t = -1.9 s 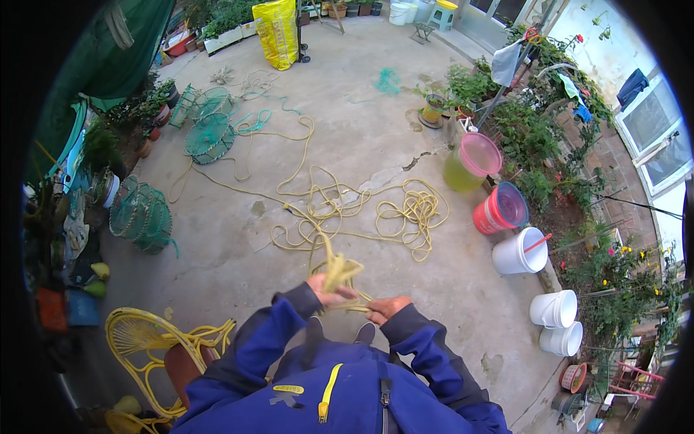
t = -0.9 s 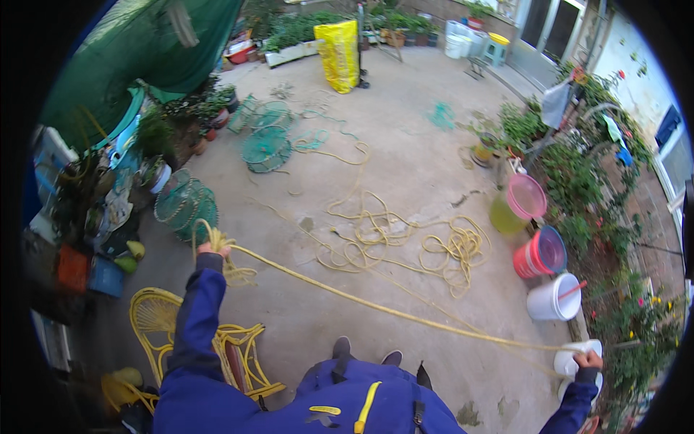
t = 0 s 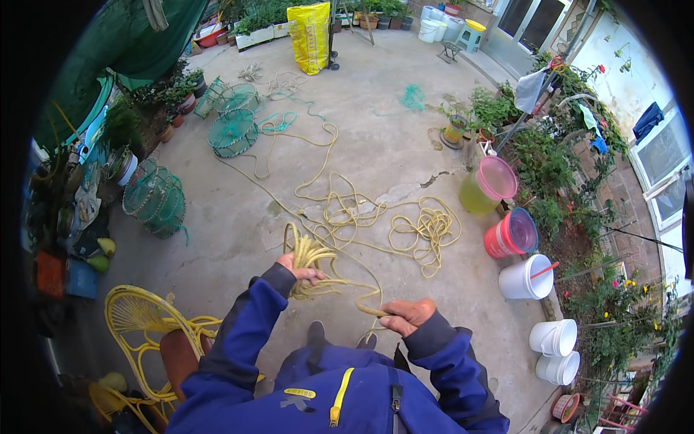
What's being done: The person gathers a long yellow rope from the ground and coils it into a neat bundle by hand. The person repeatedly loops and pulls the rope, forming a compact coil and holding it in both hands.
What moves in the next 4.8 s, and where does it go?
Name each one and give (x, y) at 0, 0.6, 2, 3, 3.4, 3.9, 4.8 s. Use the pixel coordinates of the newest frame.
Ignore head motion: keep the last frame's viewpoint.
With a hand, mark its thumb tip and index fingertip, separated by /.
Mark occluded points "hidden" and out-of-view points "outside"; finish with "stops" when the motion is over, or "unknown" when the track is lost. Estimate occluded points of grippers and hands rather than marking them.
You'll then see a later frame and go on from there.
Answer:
long yellow rope: (308, 256) (356, 293) (210, 263) (311, 266) (341, 284) (261, 265) (283, 255)
left hand: (313, 273)/(316, 263) (366, 322)/(368, 302) (217, 251)/(213, 253) (318, 272)/(319, 272) (358, 316)/(360, 304) (270, 279)/(261, 270) (293, 260)/(286, 256)
right hand: (386, 322)/(385, 317) (371, 309)/(370, 304) (563, 306)/(555, 312) (463, 327)/(465, 325) (352, 321)/(358, 316) (431, 323)/(445, 324) (549, 338)/(546, 340)

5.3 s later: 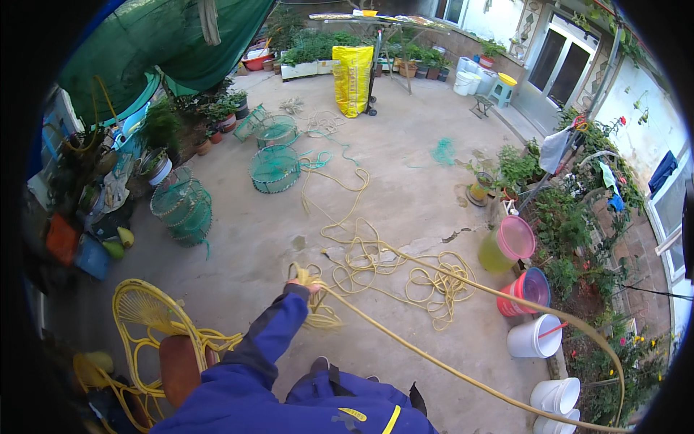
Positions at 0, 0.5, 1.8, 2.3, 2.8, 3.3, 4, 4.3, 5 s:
long yellow rope: (312, 291) (303, 310) (273, 281) (258, 297) (399, 319) (357, 296) (375, 345) (321, 307) (271, 296)
left hand: (319, 287)/(310, 285) (297, 280)/(296, 285) (276, 283)/(271, 276) (255, 279)/(250, 279) (394, 333)/(393, 320) (360, 292)/(358, 294) (374, 369)/(379, 353) (319, 316)/(314, 308) (245, 264)/(244, 269)
right hand: (610, 423)/(608, 421) (516, 395)/(512, 396) (507, 391)/(516, 391) (527, 383)/(536, 387) unknown

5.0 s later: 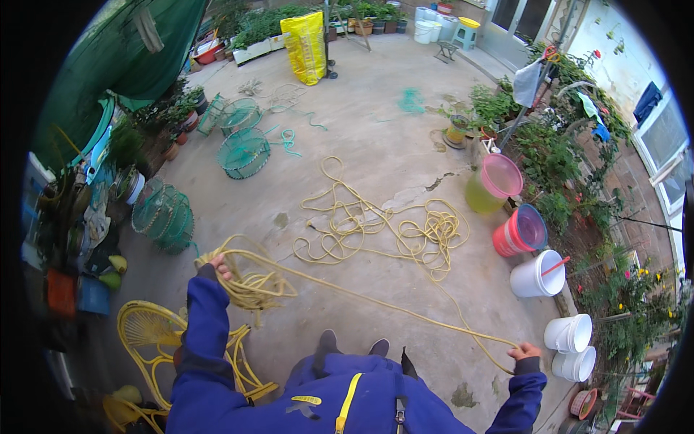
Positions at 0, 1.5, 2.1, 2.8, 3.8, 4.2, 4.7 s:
long yellow rope: (247, 282) (256, 273) (341, 282) (305, 264) (268, 258) (258, 255) (224, 249)
left hand: (219, 255)/(220, 260) (247, 257)/(243, 259) (322, 292)/(335, 275) (304, 288)/(292, 260) (208, 246)/(208, 251) (198, 241)/(199, 251) (204, 254)/(200, 249)
right hand: (512, 352)/(515, 351) (504, 351)/(510, 350) (411, 338)/(409, 329) (467, 324)/(471, 325) (476, 329)/(473, 310) (480, 332)/(482, 325) (526, 370)/(533, 362)

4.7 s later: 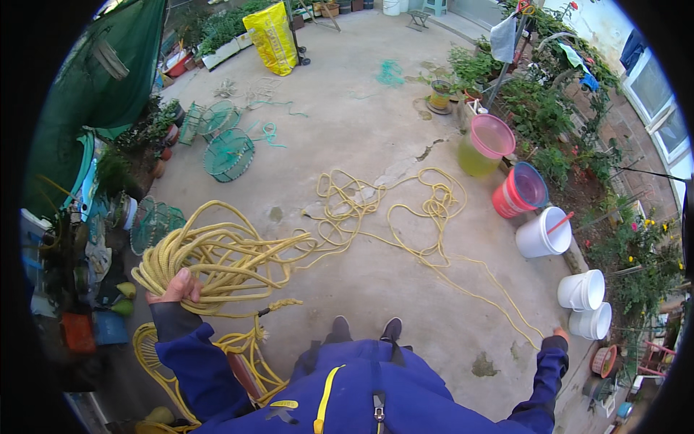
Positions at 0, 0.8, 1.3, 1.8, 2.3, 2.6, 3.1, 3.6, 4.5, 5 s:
long yellow rope: (206, 260) (153, 266) (179, 266) (234, 266) (322, 286) (279, 279) (221, 279) (267, 293) (321, 271) (355, 286)
left hand: (179, 272)/(176, 268) (65, 281)/(74, 299) (143, 234)/(145, 242) (216, 252)/(222, 243) (333, 325)/(337, 290) (288, 295)/(283, 272) (213, 257)/(210, 256) (217, 267)/(219, 273) (324, 291)/(329, 274) (367, 319)/(367, 283)
right hand: (541, 338)/(548, 329) (377, 300)/(386, 293) (550, 335)/(555, 336) (433, 324)/(432, 322) (334, 321)/(330, 311) (446, 314)/(454, 308) (541, 320)/(543, 321) (514, 309)/(510, 310) (359, 323)/(354, 316) (380, 323)/(372, 311)

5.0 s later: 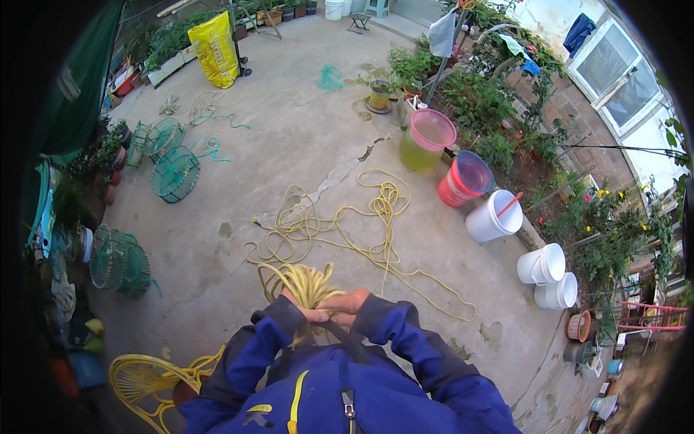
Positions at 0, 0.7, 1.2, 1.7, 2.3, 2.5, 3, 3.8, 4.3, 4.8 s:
long yellow rope: (307, 285) (165, 285) (244, 283) (310, 288) (222, 283) (208, 287) (270, 283) (293, 290) (224, 282) (259, 297)
left hand: (323, 316)/(318, 281) (160, 273)/(156, 271) (229, 285)/(228, 276) (314, 326)/(320, 295) (208, 279)/(202, 273) (196, 276)/(192, 274) (255, 290)/(257, 280) (302, 315)/(295, 280) (210, 270)/(206, 266) (214, 281)/(215, 285)
right hand: (336, 318)/(327, 307) (497, 332)/(505, 328) (374, 323)/(373, 317) (321, 323)/(321, 317) (526, 278)/(535, 279) (517, 284)/(524, 283) (359, 320)/(361, 316) (405, 307)/(414, 304) (496, 276)/(498, 282) (519, 249)/(523, 244)

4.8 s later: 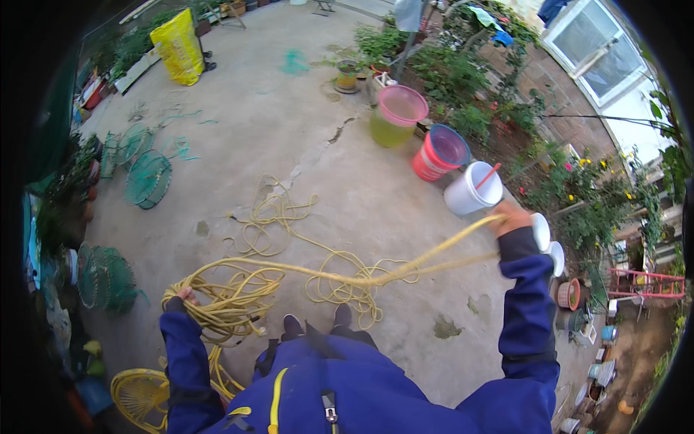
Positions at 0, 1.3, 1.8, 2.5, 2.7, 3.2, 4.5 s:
long yellow rope: (226, 299) (265, 292) (169, 301) (245, 277) (275, 275) (245, 284) (274, 276)
left hand: (188, 286)/(189, 290) (260, 301)/(257, 292) (150, 291)/(150, 291) (254, 292)/(255, 283) (285, 303)/(278, 272) (239, 295)/(237, 286) (282, 304)/(274, 267)
right hand: (497, 225)/(502, 219) (379, 277)/(381, 272) (557, 234)/(556, 236) (291, 312)/(297, 307) (282, 305)/(290, 301) (415, 245)/(421, 237) (282, 306)/(290, 302)

